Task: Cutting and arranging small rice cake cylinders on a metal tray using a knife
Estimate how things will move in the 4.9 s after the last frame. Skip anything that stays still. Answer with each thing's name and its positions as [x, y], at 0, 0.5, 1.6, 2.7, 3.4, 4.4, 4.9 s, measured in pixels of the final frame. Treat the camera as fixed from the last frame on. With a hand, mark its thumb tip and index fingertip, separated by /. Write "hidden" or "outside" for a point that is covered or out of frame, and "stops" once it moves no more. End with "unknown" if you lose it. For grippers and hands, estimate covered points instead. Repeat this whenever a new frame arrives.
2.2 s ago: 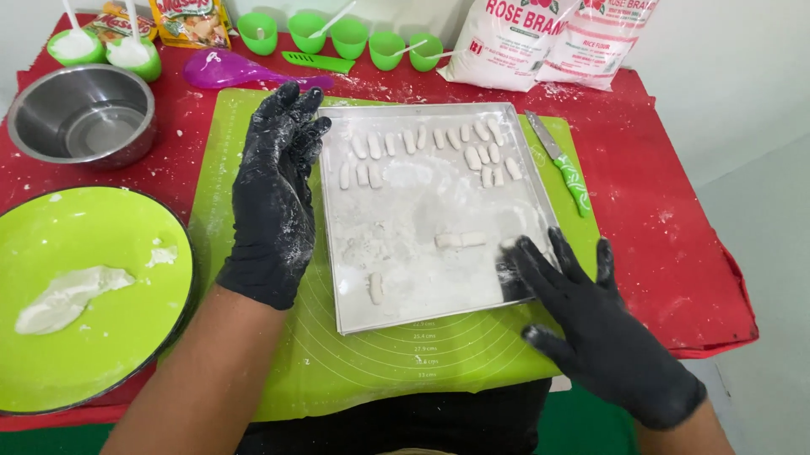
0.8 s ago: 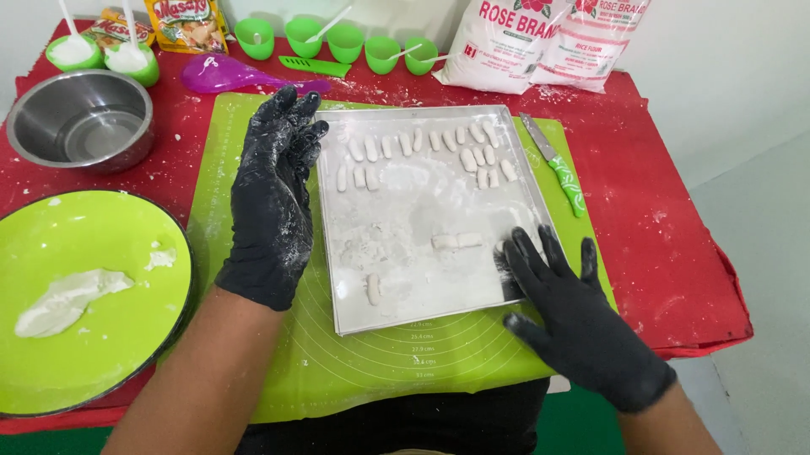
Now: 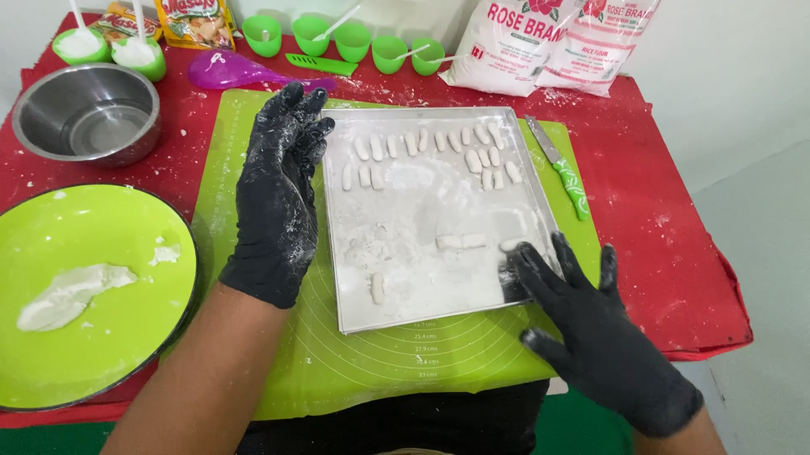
long rolled dough cylinder: [513, 245] hidden hidden hidden [515, 248] [499, 213] [513, 242]
right hand: [518, 330]/[513, 252] [497, 282]/[496, 211] [499, 316]/[504, 240] [503, 311]/[508, 236] [516, 323]/[517, 250] [506, 241]/[501, 179] [521, 318]/[519, 242]

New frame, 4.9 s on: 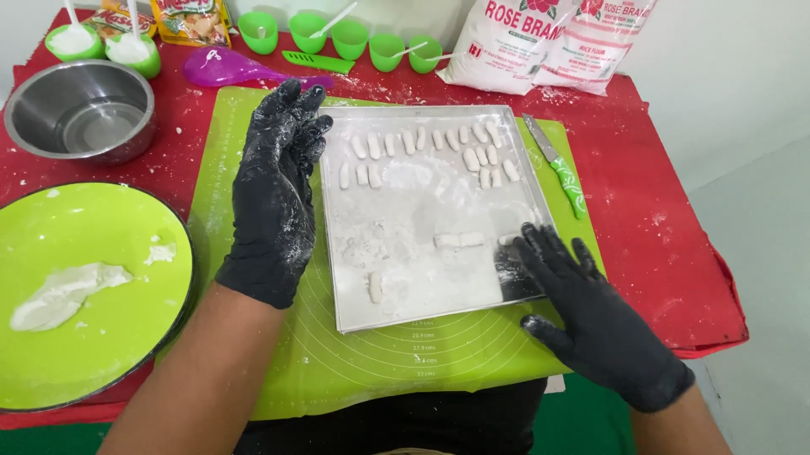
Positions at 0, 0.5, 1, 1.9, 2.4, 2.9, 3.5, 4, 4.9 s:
long rolled dough cylinder: [511, 240] [515, 239] [519, 238] [516, 247] [500, 213] [517, 239] stops
right hand: [520, 316]/[518, 240] [491, 253]/[491, 185] [516, 329]/[521, 247] [510, 336]/[515, 255] [499, 243]/[500, 173] [540, 331]/[538, 251] [487, 255]/[489, 207] [543, 310]/[546, 228] [534, 295]/[546, 224]

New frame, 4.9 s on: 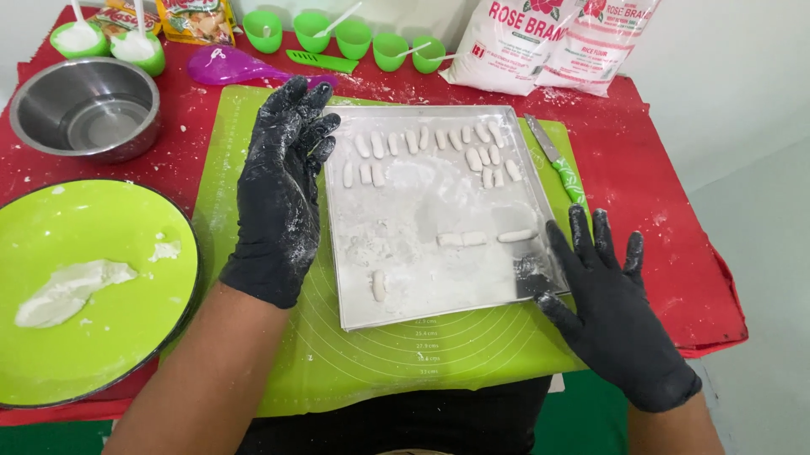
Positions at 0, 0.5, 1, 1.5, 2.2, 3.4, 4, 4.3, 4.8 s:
green-handled knife: [558, 162] [558, 162] [558, 162] [558, 162] [558, 162] [558, 162] [561, 163] [573, 172] [601, 201]
long rolled dough cylinder: [516, 236] [515, 236] [514, 236] [513, 236] [509, 209] stops
left hand: [289, 115]/[299, 86] [290, 115]/[302, 87] [290, 116]/[302, 88] [291, 117]/[304, 88] [289, 117]/[303, 89] [289, 118]/[301, 88] [295, 116]/[309, 89] [297, 120]/[309, 89] [303, 122]/[316, 94]
right hand: [538, 295]/[549, 224] [490, 280]/[498, 206] [494, 282]/[500, 211] [518, 315]/[525, 229] [512, 244]/[518, 172] [562, 235]/[561, 196] [573, 192]/[576, 171] [582, 201]/[585, 162] [604, 225]/[607, 194]

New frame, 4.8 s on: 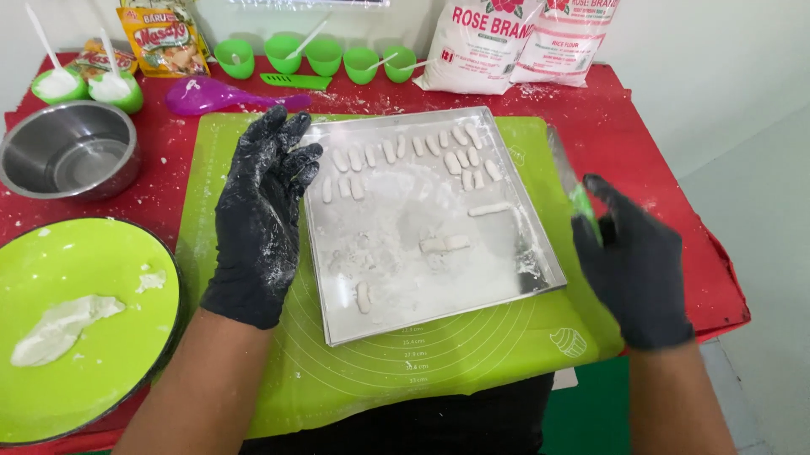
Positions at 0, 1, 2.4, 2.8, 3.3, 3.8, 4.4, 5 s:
green-handled knife: [576, 193] [539, 258] [509, 267] [507, 268] [507, 264] [493, 274] [520, 238] [557, 167]
left hand: [264, 145]/[277, 115] [262, 143]/[278, 114] [260, 145]/[276, 114] [262, 145]/[276, 115] [260, 145]/[275, 112] [383, 210]/[389, 170] [391, 222]/[391, 196] [391, 215]/[384, 199]
right hand: [582, 217]/[583, 186] [544, 292]/[550, 251] [514, 303]/[517, 257] [518, 299]/[513, 254] [522, 296]/[522, 253] [520, 303]/[516, 259] [540, 266]/[544, 219] [582, 178]/[578, 162]

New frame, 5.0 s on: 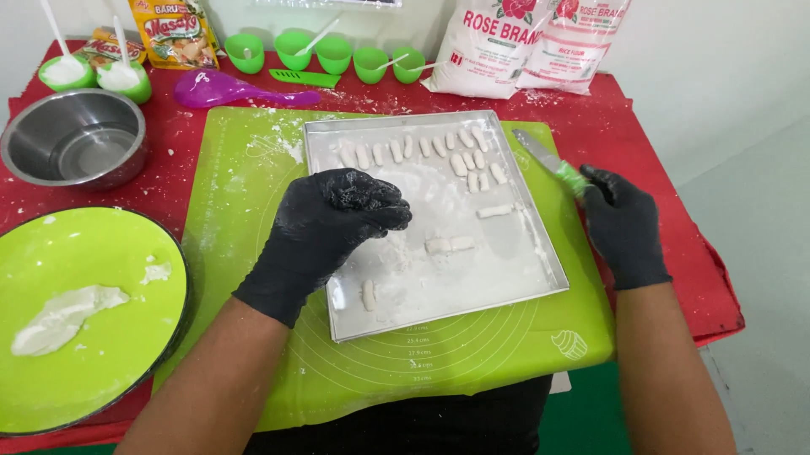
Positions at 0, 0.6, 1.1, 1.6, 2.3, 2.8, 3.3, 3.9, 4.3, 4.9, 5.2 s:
green-handled knife: [563, 172] [547, 164] stops
small scrap of white dough: [156, 272] [156, 272] [156, 272] [156, 272] [156, 272] [156, 272] [156, 272] [156, 272] [156, 272] [148, 280] [141, 283]
left hand: [404, 213]/[397, 197] [392, 190]/[394, 169] [395, 206]/[397, 173] [403, 208]/[400, 185] [400, 206]/[404, 169] [393, 217]/[396, 178] [398, 220]/[397, 187] [315, 145]/[336, 112] outside outside outside
right hand: [588, 184]/[583, 169] [526, 209]/[523, 200] [447, 188]/[440, 168] [409, 209]/[414, 189] [416, 206]/[410, 189] [410, 215]/[403, 200] [415, 212]/[413, 201] [411, 172]/[405, 159] [212, 225]/[201, 223] [164, 278]/[135, 265] [148, 275]/[133, 266]

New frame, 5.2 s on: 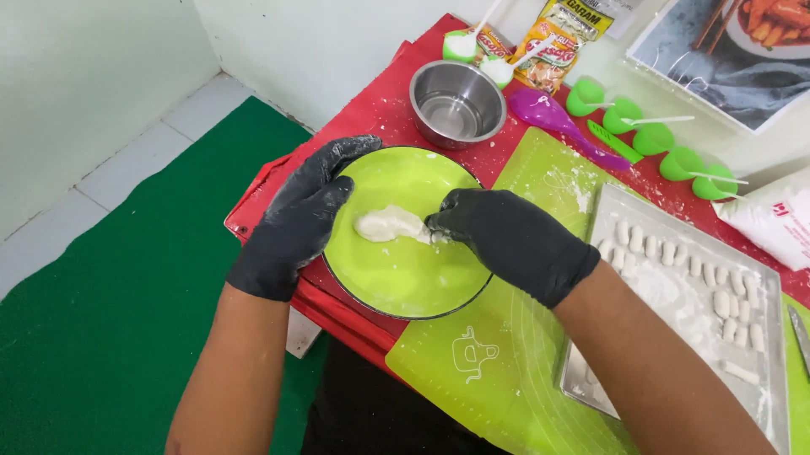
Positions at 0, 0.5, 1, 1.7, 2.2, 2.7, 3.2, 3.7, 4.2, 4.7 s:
large lump of white dough: [390, 225] [390, 225] [390, 225] [390, 225] [375, 230] [370, 231] [387, 258] [391, 251] [394, 244] [403, 257]
lime green plate: [408, 233] [409, 232] [411, 234] [418, 235] [416, 234] [416, 240] [413, 251] [414, 250] [419, 247] [414, 255]
small scrap of white dough: [438, 236] hidden hidden [445, 213] hidden hidden hidden hidden hidden hidden
right hand: [452, 235]/[438, 219] [441, 237]/[438, 237] [450, 236]/[439, 234] [447, 217]/[443, 209] [384, 241]/[372, 215] [368, 243]/[370, 224] [400, 275]/[379, 240] [370, 256]/[377, 216] [391, 265]/[394, 211] [405, 270]/[393, 239]

